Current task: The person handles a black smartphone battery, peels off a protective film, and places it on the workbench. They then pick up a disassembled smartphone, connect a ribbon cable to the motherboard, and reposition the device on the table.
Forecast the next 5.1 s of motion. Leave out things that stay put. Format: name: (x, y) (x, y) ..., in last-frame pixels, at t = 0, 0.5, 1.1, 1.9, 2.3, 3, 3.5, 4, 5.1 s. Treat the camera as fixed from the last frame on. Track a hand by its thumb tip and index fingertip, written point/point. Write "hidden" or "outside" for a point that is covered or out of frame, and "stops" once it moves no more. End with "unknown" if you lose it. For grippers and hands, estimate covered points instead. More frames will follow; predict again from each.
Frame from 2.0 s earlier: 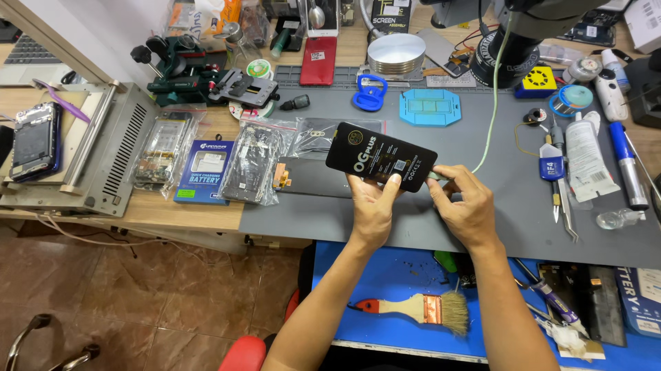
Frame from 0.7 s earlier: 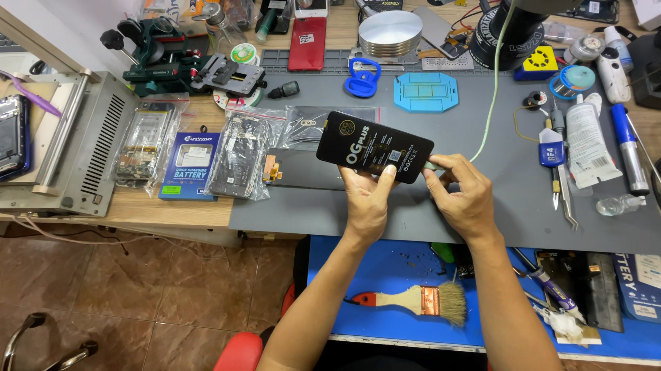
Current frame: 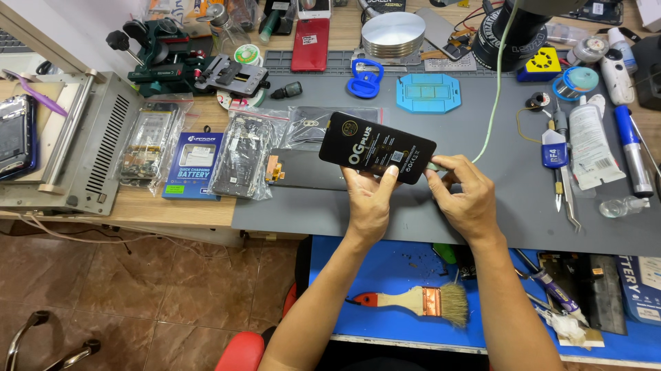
pale green charging cable: (493, 116) (484, 118) (458, 118) (485, 111) (487, 114) (494, 86) (523, 85) (543, 83) (522, 91)

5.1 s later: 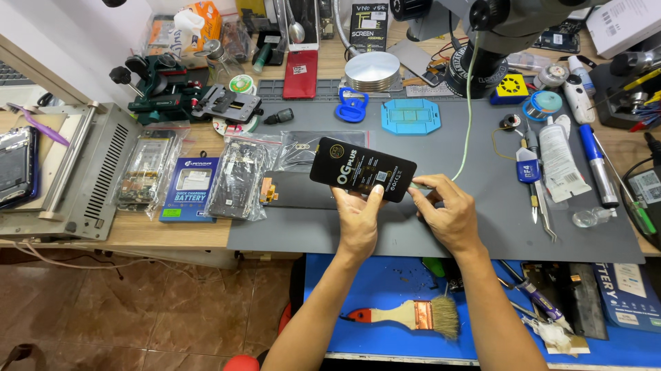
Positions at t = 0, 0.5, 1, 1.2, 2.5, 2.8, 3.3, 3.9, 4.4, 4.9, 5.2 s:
smartphone with black OG Plus screen film: (362, 169) (363, 169) (359, 168) (375, 183) (370, 184) (353, 164) (352, 144) (342, 144) (338, 145) (331, 145) (331, 145)
pale green charging cable: (469, 129) (469, 130) (428, 119) stops
left hand: (382, 185)/(349, 159) (381, 185)/(349, 159) (375, 183)/(344, 159) (387, 194)/(373, 178) (369, 147)/(400, 109) (364, 124)/(385, 99) (353, 172)/(348, 134) (338, 170)/(342, 137) (334, 169)/(338, 138) (262, 154)/(257, 143) (78, 150)/(49, 146)
right hand: (413, 190)/(415, 183) (413, 189)/(415, 182) (423, 185)/(429, 166) (441, 186)/(427, 187) (383, 174)/(372, 169) (356, 156)/(359, 149) (348, 147)/(357, 140) (394, 164)/(382, 158) (415, 173)/(404, 163) (344, 173)/(337, 166) (224, 191)/(217, 181)

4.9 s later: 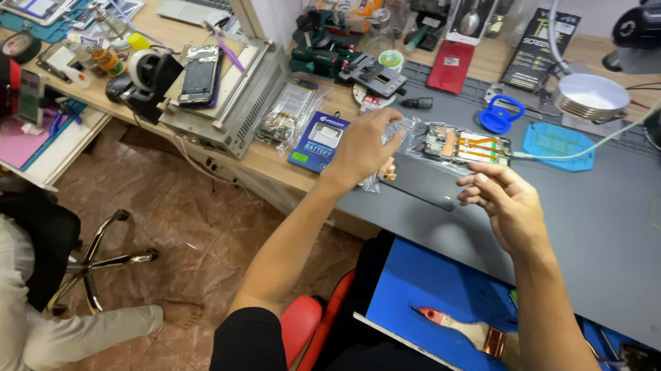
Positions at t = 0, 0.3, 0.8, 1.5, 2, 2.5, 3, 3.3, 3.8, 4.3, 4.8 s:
opened phone body with black battery and motherboard: (200, 75) (200, 75) (202, 68) (201, 65) (202, 69) (192, 71) (351, 123) (460, 182) (531, 207) stops
left hand: (402, 133)/(400, 121) (250, 77)/(232, 67) (226, 76)/(188, 77) (231, 75)/(187, 72) (226, 77)/(186, 74) (212, 80)/(174, 74) (369, 138)/(335, 118) (475, 182)/(440, 174) (536, 207)/(510, 208) (504, 212)/(499, 208) (501, 219)/(499, 208)
right hand: (478, 178)/(470, 168) (366, 156)/(359, 144) (325, 137)/(320, 127) (354, 140)/(349, 131) (299, 135)/(298, 127) (235, 120)/(237, 110) (379, 145)/(365, 142) (482, 200)/(470, 191) (510, 224)/(543, 207) (508, 232)/(549, 205) (513, 236)/(552, 208)

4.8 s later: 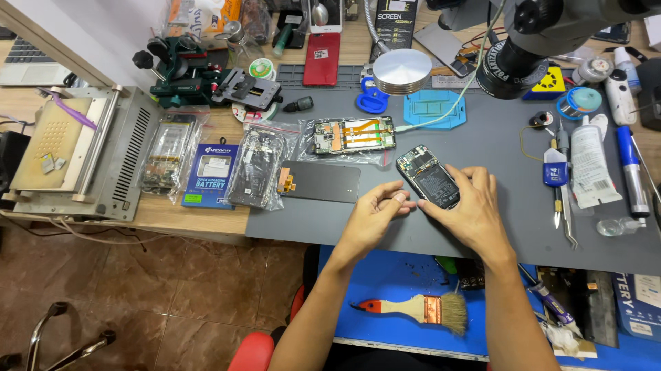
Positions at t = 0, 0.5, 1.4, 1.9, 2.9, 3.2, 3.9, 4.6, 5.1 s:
opened phone body with black battery and motherboard: (429, 178) (429, 178) (435, 171) (378, 185) (410, 200) (412, 201) (398, 200) (401, 198) (407, 201)
dark blue phone back cover: (434, 184) (433, 184) (428, 189) (434, 185) (462, 178) stops
small silver metal bracket: hidden hidden hidden hidden (483, 182) (483, 182) (484, 183) (482, 177) (445, 186)
left hand: (404, 196)/(404, 184) (406, 194)/(402, 179) (429, 186)/(419, 173) (371, 191)/(370, 178) (402, 201)/(405, 184) (409, 195)/(407, 186) (395, 187)/(398, 179) (403, 182)/(404, 172) (414, 192)/(399, 162)
right hand: (421, 207)/(448, 168) (422, 206)/(447, 171) (425, 203)/(453, 168) (431, 223)/(457, 179) (426, 185)/(421, 176) (429, 185)/(425, 179) (491, 191)/(491, 184) (486, 180)/(490, 182) (454, 186)/(442, 193)

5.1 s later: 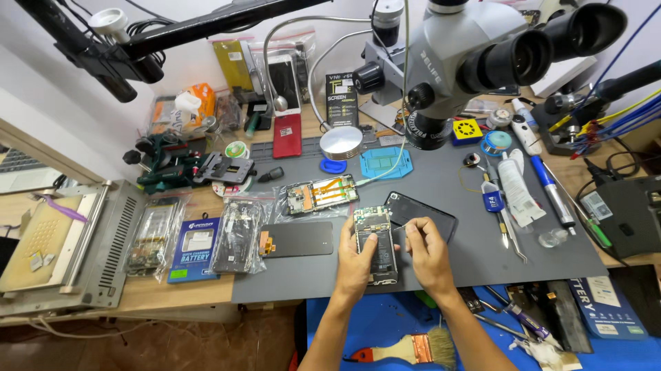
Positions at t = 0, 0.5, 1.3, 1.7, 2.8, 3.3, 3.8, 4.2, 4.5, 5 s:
small silver metal bracket: (406, 227) (391, 238) (386, 239) (386, 241) (388, 243) (388, 242) (381, 228) (380, 228) (376, 232) (376, 232)
left hand: (380, 236)/(363, 212) (381, 239)/(382, 238) (380, 239)/(381, 238) (380, 239)/(381, 237) (382, 243)/(384, 239) (382, 244)/(383, 237) (372, 238)/(357, 213) (369, 235)/(354, 213) (370, 235)/(368, 222) (368, 235)/(366, 222)
right hand: (413, 225)/(405, 233) (400, 234)/(393, 238) (391, 239)/(389, 238) (394, 238)/(392, 239) (398, 244)/(396, 240) (398, 240)/(397, 238) (391, 228)/(391, 226) (389, 229)/(389, 227) (384, 231)/(384, 229) (386, 231)/(385, 231)

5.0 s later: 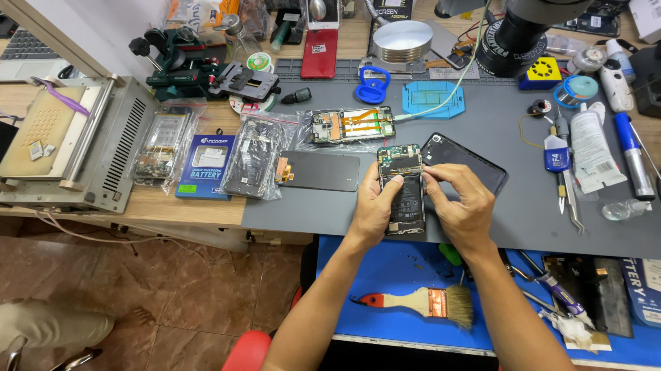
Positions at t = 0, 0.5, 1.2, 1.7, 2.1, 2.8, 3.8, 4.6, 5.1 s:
left hand: (400, 175)/(401, 161) (401, 176)/(402, 163) (404, 172)/(401, 169) (402, 171)/(399, 169) (402, 171)/(400, 169) (405, 172)/(399, 169) (391, 164)/(386, 160) (397, 165)/(390, 165) (402, 168)/(394, 166)
right hand: (426, 171)/(426, 170) (422, 173)/(420, 171) (422, 178)/(420, 175) (431, 174)/(428, 165) (420, 172)/(424, 166) (420, 173)/(424, 167) (410, 174)/(407, 165) (414, 164)/(411, 168) (414, 174)/(418, 171)

